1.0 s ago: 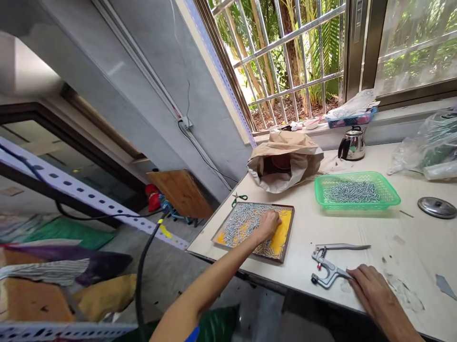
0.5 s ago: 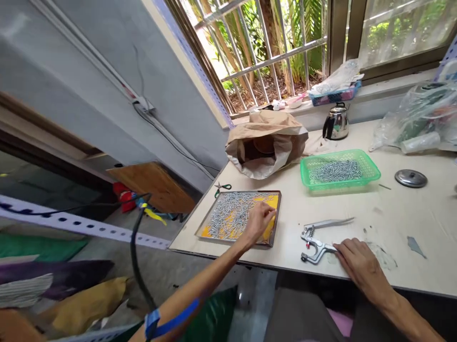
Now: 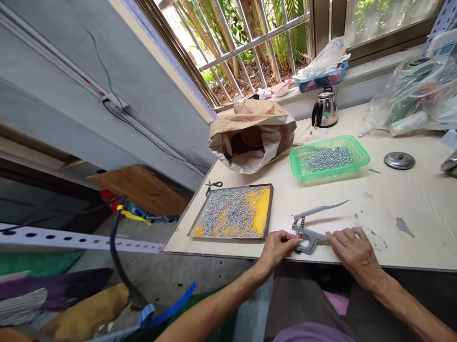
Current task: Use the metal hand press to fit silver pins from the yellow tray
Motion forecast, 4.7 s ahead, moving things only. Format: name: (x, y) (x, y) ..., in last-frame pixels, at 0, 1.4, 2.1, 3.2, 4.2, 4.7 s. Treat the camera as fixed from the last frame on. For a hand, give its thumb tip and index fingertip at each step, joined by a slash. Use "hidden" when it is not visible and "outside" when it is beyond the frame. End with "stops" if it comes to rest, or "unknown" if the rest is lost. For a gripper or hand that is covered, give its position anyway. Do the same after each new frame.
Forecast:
metal hand press pliers: (314, 236) (314, 239) (326, 232) (313, 233) stops
silver pin: (298, 238) (299, 249) hidden hidden hidden hidden
silver pin: hidden hidden hidden hidden (262, 194) (296, 240)
left hand: (304, 238)/(297, 243) (303, 248)/(296, 254) (327, 236)/(325, 231) unknown
right hand: (334, 238)/(324, 234) (331, 246)/(327, 221) (338, 234)/(339, 232) (337, 235)/(331, 237) stops

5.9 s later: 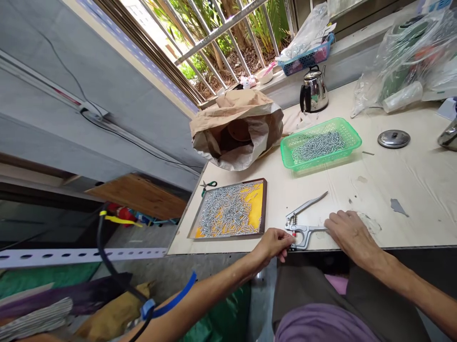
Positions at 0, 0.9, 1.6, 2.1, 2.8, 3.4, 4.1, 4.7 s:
metal hand press pliers: (308, 228) (309, 224) (321, 219) (311, 220) (307, 221) (309, 222) (309, 227) (311, 228)
silver pin: hidden hidden hidden hidden hidden hidden (286, 228) (297, 233)
left hand: (301, 238)/(291, 246) (308, 231)/(305, 222) (327, 220)/(324, 218) (338, 238)/(339, 230) (334, 242)/(338, 233) (261, 206)/(264, 211) (285, 227)/(286, 231) (297, 232)/(297, 236)
right hand: (330, 225)/(329, 232) (326, 231)/(322, 211) (331, 218)/(331, 219) (332, 193)/(331, 196) (282, 206)/(284, 211) (320, 223)/(317, 227) (329, 228)/(319, 233) (330, 228)/(323, 234)

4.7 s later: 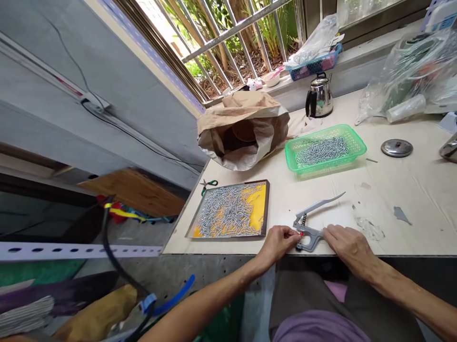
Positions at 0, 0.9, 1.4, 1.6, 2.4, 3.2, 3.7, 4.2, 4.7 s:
metal hand press pliers: (314, 233) (314, 233) (314, 233) (314, 234) (313, 232) (326, 231) (329, 220) (320, 223) (315, 221)
left hand: (300, 236)/(299, 240) (300, 241)/(295, 242) (297, 244)/(295, 247) (302, 244)/(295, 247) (308, 242)/(294, 248) (331, 242)/(334, 213) (334, 221)/(328, 218) (344, 242)/(347, 228) (318, 258)/(322, 255)
right hand: (334, 233)/(327, 239) (334, 234)/(327, 242) (332, 232)/(327, 243) (331, 232)/(326, 243) (325, 239)/(318, 204) (339, 241)/(328, 212) (340, 216)/(339, 222) (340, 200)/(337, 201) (299, 231)/(303, 236)

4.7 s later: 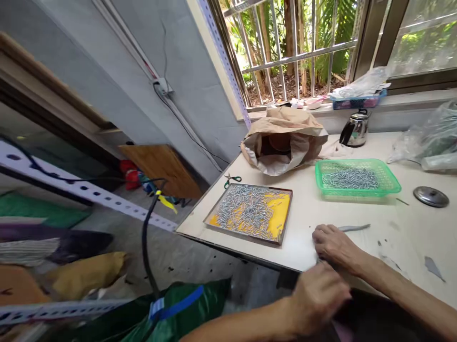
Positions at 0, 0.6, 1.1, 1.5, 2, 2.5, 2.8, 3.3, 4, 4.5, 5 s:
metal hand press pliers: (336, 245) (338, 251) (338, 255) (339, 255) (334, 258) (335, 258) (337, 257) (351, 258) (335, 256) (331, 253) (336, 257)
silver pin: hidden hidden (321, 251) (320, 258) (318, 264) (318, 265) hidden hidden hidden hidden hidden
left hand: (342, 284)/(343, 282) (276, 225)/(279, 231) (319, 247)/(318, 251) (320, 256)/(318, 261) (328, 268)/(317, 269) (325, 266)/(316, 270) (337, 267)/(336, 249) (362, 265)/(353, 260) (374, 296)/(373, 280) (280, 220)/(282, 222) (280, 202)/(281, 207)
right hand: (318, 250)/(320, 257) (341, 227)/(338, 230) (357, 260)/(350, 267) (362, 263)/(353, 272) (349, 267)/(345, 257) (350, 265)/(342, 234) (348, 265)/(342, 237) (362, 262)/(361, 263) (349, 232)/(345, 234) (311, 239)/(310, 246) (345, 239)/(343, 245)

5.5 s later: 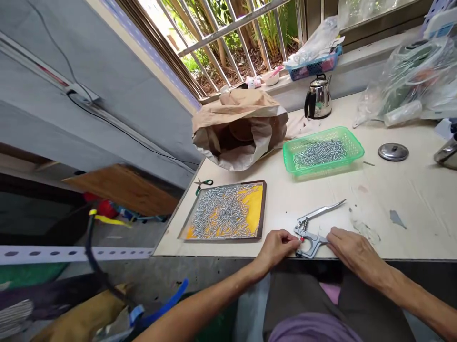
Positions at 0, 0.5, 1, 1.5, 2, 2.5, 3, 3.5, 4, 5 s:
metal hand press pliers: (315, 237) (315, 236) (314, 237) (314, 235) (323, 236) (331, 228) (317, 231) (312, 229) (307, 237) (313, 234)
left hand: (299, 241)/(299, 245) (306, 246)/(296, 251) (308, 246)/(295, 251) (307, 245)/(296, 252) (328, 244)/(331, 218) (336, 232)/(327, 230) (354, 266)/(350, 246) (282, 247)/(284, 247) (256, 223)/(257, 228) (303, 236)/(296, 238)
right hand: (330, 239)/(332, 250) (330, 239)/(332, 248) (330, 244)/(321, 208) (332, 241)/(327, 218) (338, 244)/(330, 220) (341, 225)/(341, 233) (333, 206)/(332, 207) (298, 232)/(301, 238) (302, 164)/(300, 155) (333, 234)/(322, 235)

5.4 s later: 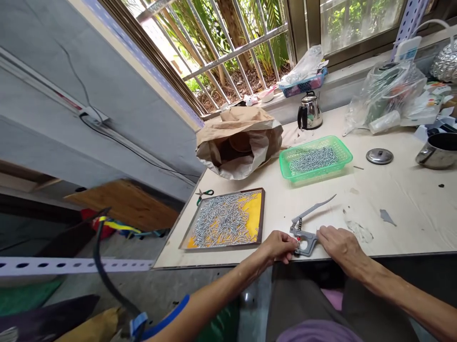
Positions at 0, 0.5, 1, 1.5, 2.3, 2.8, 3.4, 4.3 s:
metal hand press pliers: (310, 237) (312, 239) (313, 238) (324, 236) (315, 230) (310, 232) (310, 231) (310, 235)
left hand: (305, 243)/(298, 249) (306, 251)/(297, 253) (306, 250)/(297, 252) (326, 246)/(327, 224) (341, 251)/(341, 234) (327, 268)/(330, 257) (257, 227)/(258, 235) (291, 237)/(288, 241)
right hand: (327, 234)/(321, 241) (326, 244)/(317, 211) (331, 245)/(318, 213) (336, 244)/(329, 228) (335, 221)/(331, 211) (301, 237)/(303, 244) (309, 179)/(300, 176) (332, 236)/(324, 244)

